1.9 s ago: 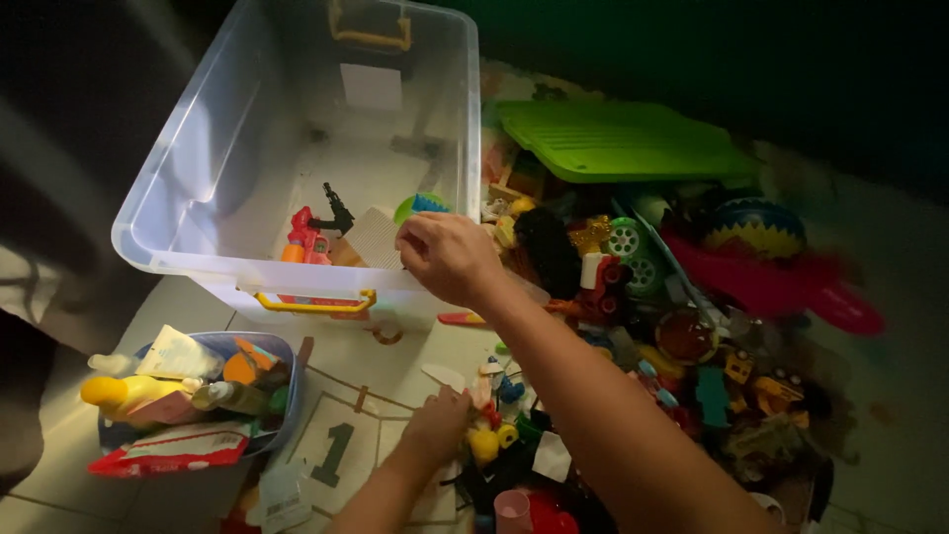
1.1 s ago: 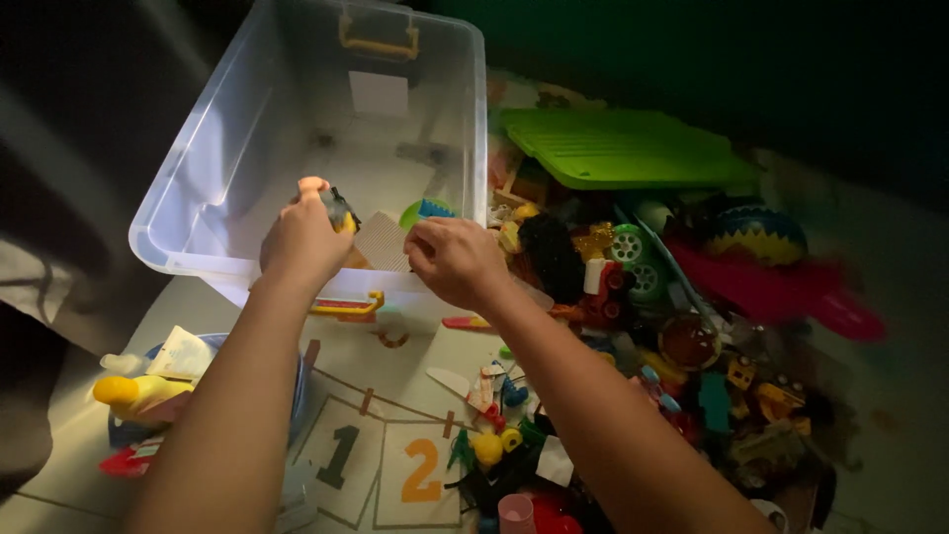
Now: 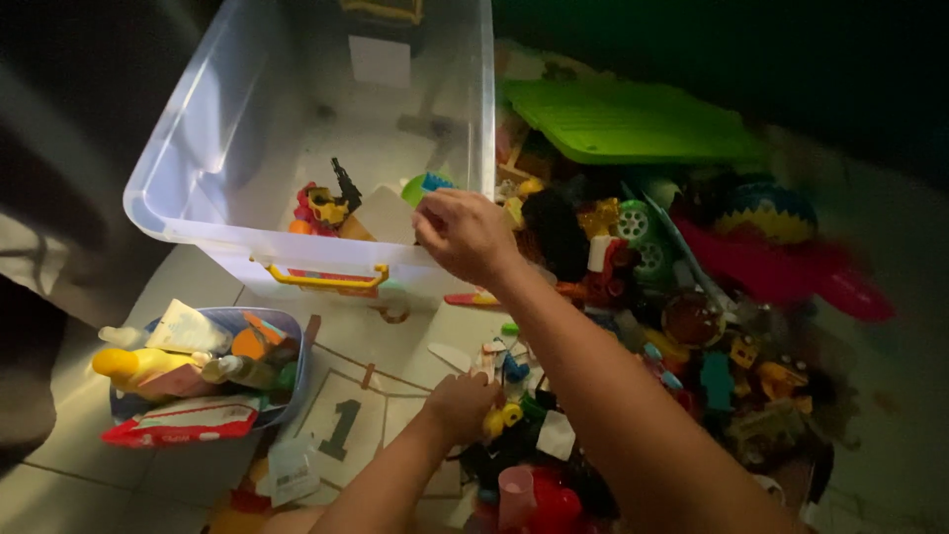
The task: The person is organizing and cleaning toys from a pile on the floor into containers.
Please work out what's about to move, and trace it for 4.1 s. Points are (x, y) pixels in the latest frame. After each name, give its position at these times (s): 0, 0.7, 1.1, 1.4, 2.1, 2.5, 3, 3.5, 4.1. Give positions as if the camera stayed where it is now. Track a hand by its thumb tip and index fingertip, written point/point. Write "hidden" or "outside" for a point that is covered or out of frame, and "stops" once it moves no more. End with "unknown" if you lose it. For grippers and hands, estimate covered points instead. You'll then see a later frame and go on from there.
round yellow toy: (492, 420) (472, 361) (354, 182) (351, 199) hidden hidden hidden hidden hidden
toy knife with white blade and red handle: (457, 359) (457, 359) (457, 359) (457, 359) (457, 359) (471, 371) (482, 380) (460, 372) (431, 198)
pink striped shell toy: hidden hidden hidden hidden hidden (492, 350) (534, 344) stops
left hand: (490, 435)/(495, 405) (474, 388)/(471, 353) (376, 205)/(357, 168) (366, 214)/(332, 168) (458, 333)/(456, 319) (474, 395)/(473, 336) (463, 380)/(468, 369) (444, 379)/(449, 372) (396, 233)/(406, 202)
right hand: (417, 219)/(426, 221) (416, 221)/(425, 224) (410, 221)/(419, 223) (409, 217)/(418, 223) (476, 291)/(490, 270) (496, 389)/(508, 331) (526, 394)/(526, 370) (534, 386)/(535, 363) (524, 389)/(535, 371)

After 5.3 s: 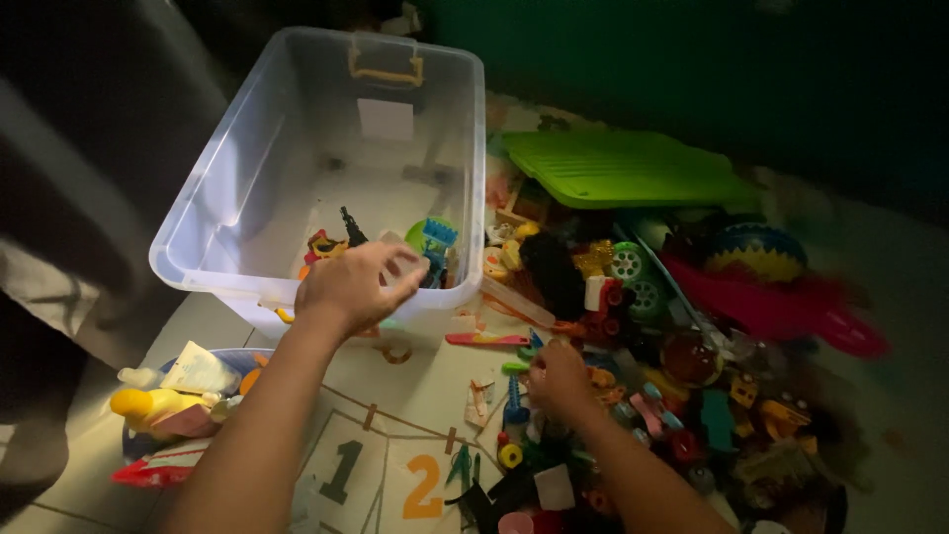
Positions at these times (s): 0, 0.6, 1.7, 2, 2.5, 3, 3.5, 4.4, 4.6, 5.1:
flat pink and yellow toy utensil: (486, 340) (461, 325) (392, 231) (403, 299) hidden hidden hidden hidden hidden hidden
red and white toy train: (603, 307) (603, 307) (603, 307) (603, 307) (603, 307) (608, 301) (604, 306) (431, 216) (332, 242) (332, 242)
left hand: (421, 278)/(413, 263) (417, 282)/(404, 266) (407, 277)/(396, 283) (395, 266)/(387, 271) (390, 266)/(387, 276) (394, 263)/(386, 271) (393, 264)/(389, 275) (395, 265)/(387, 272) stops
right hand: (532, 373)/(537, 365) (504, 349)/(493, 325) (434, 237)/(430, 221) (420, 251)/(421, 232) (450, 244)/(448, 230) (596, 308)/(631, 274) (596, 325)/(629, 282) (427, 248)/(450, 187) (428, 249)/(450, 195) (489, 256)/(506, 236)

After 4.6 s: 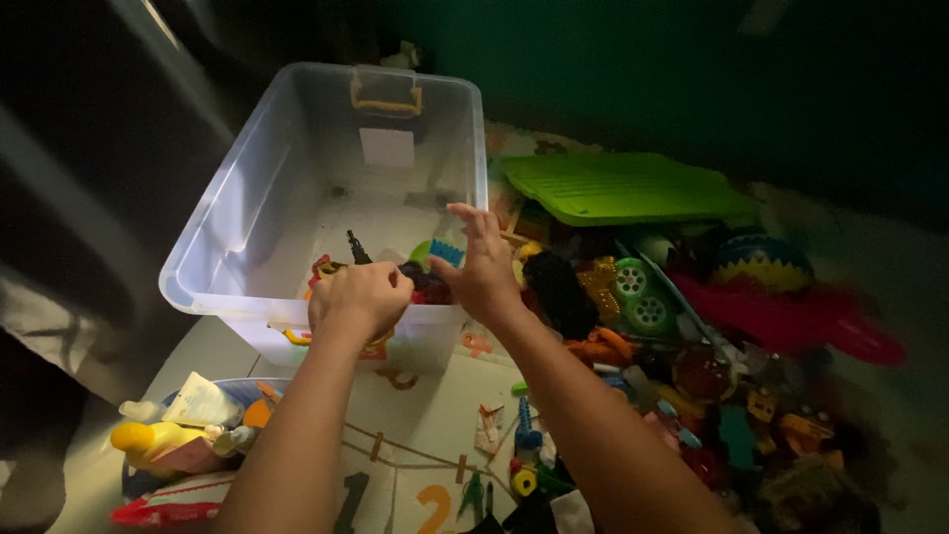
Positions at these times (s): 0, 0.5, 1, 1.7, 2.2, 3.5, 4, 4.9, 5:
curved orange toy piece: (609, 344) (609, 344) (596, 341) (551, 275) (430, 268) hidden hidden hidden hidden
small pink and silver toy: hidden hidden hidden hidden hidden hidden (594, 339) (397, 385) (368, 417)
left hand: (399, 279)/(393, 285) (404, 273)/(393, 284) (388, 277)/(378, 283) (391, 278)/(381, 286) (392, 271)/(387, 281) (387, 269)/(381, 278) stops
right hand: (432, 261)/(451, 208) (492, 267)/(507, 247) (596, 337)/(617, 307) (556, 291)/(568, 278) (445, 261)/(459, 234) (590, 338)/(600, 322) (588, 346)/(598, 324) (404, 396)/(408, 374) (382, 421)/(381, 407)

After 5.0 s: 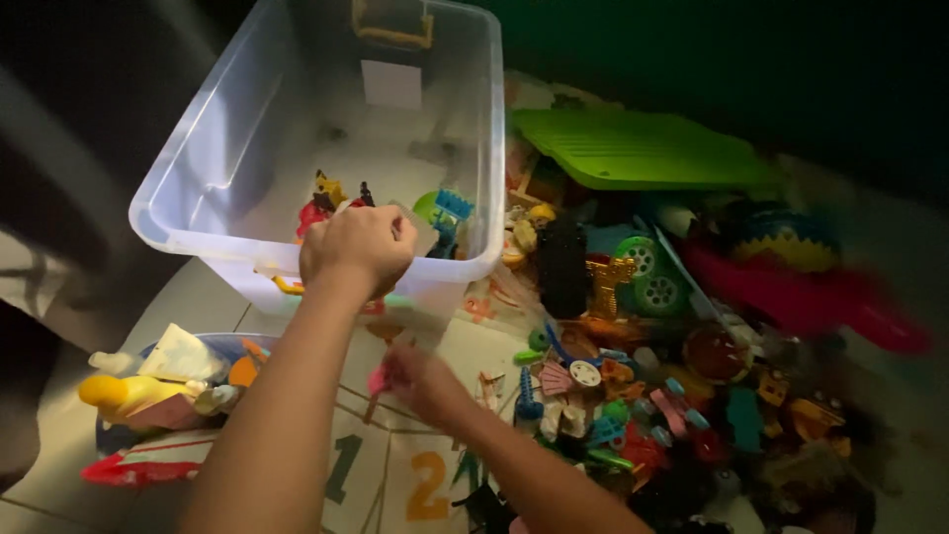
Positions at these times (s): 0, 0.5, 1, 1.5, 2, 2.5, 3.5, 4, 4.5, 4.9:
small pink and silver toy: (380, 381) (392, 417) (392, 417) (392, 417) (392, 417) (392, 417) (392, 417) (449, 392) (591, 362) (690, 423)
pink toy car with blue wheels: (673, 411) (673, 411) (654, 377) (655, 391) (627, 342) (495, 209) (303, 237) stops
left hand: (401, 225)/(395, 230) (399, 222)/(392, 231) (394, 223)/(388, 231) (596, 385)/(611, 362) (627, 381)/(612, 305) (507, 253)/(494, 174) (441, 331)/(439, 317) (441, 408)/(445, 380) (570, 387)/(573, 354) (548, 397)/(557, 374)
right hand: (391, 384)/(390, 370) (461, 389)/(453, 366) (654, 380)/(659, 368) (648, 382)/(665, 365) (627, 334)/(630, 324) (560, 225)/(549, 200) (507, 283)/(492, 274) (519, 374)/(510, 371) (608, 389)/(593, 359) (709, 419)/(702, 414)

